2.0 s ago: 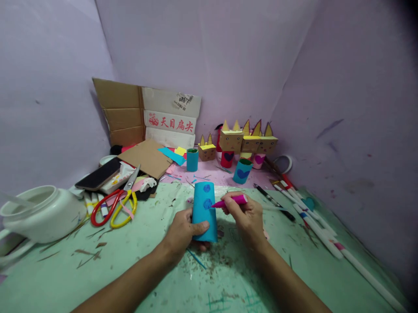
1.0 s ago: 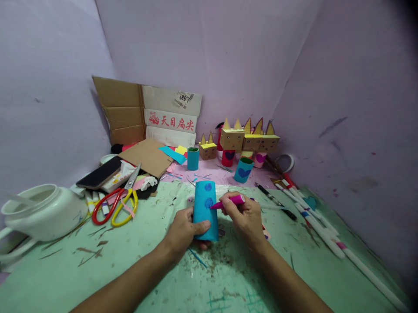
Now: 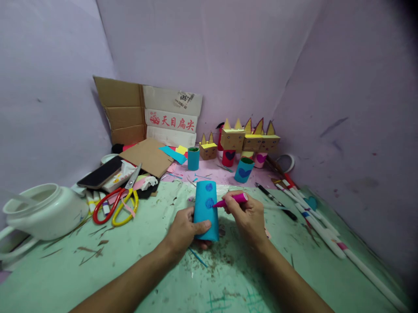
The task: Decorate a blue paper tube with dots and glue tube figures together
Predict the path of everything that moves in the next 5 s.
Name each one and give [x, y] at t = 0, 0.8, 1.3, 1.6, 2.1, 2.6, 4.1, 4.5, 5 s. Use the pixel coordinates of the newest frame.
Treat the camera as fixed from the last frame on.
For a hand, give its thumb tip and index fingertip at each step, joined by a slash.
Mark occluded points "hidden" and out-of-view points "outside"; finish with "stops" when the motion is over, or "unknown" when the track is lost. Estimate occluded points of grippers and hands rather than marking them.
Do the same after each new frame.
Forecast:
blue paper tube with purple dots: [206, 210] [207, 211] [207, 211] [207, 211] [207, 210] [207, 210] [208, 212] [207, 210] [201, 204]
left hand: [217, 222]/[212, 216] [218, 223]/[212, 217] [218, 224]/[213, 217] [217, 224]/[212, 217] [218, 222]/[212, 215] [218, 222]/[211, 215] [219, 225]/[213, 216] [218, 223]/[212, 216] [213, 220]/[206, 211]
right hand: [226, 196]/[222, 204] [226, 194]/[222, 199] [223, 196]/[219, 199] [223, 197]/[220, 204] [227, 194]/[223, 199] [226, 196]/[221, 204] [226, 194]/[221, 199] [233, 191]/[229, 195] [227, 194]/[223, 201]

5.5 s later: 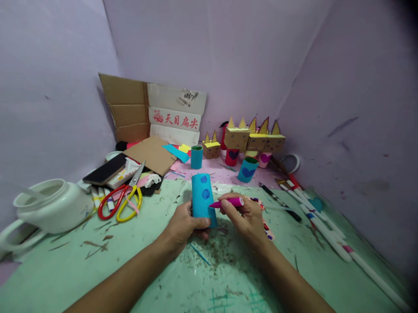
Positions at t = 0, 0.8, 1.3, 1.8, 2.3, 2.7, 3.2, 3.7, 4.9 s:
magenta marker: [227, 203] [227, 202] [226, 205] [228, 203] [227, 203] [235, 196] [238, 207] [232, 210] [236, 210]
left hand: [216, 220]/[209, 208] [215, 221]/[209, 209] [216, 223]/[210, 210] [216, 224]/[211, 210] [214, 224]/[211, 210] [213, 225]/[210, 206] [219, 228]/[214, 210] stops
right hand: [221, 201]/[217, 205] [222, 199]/[218, 204] [221, 201]/[218, 209] [222, 200]/[219, 208] [223, 200]/[220, 206] [233, 192]/[228, 196] [234, 202]/[228, 206] [228, 206]/[223, 209] [233, 205]/[228, 212]

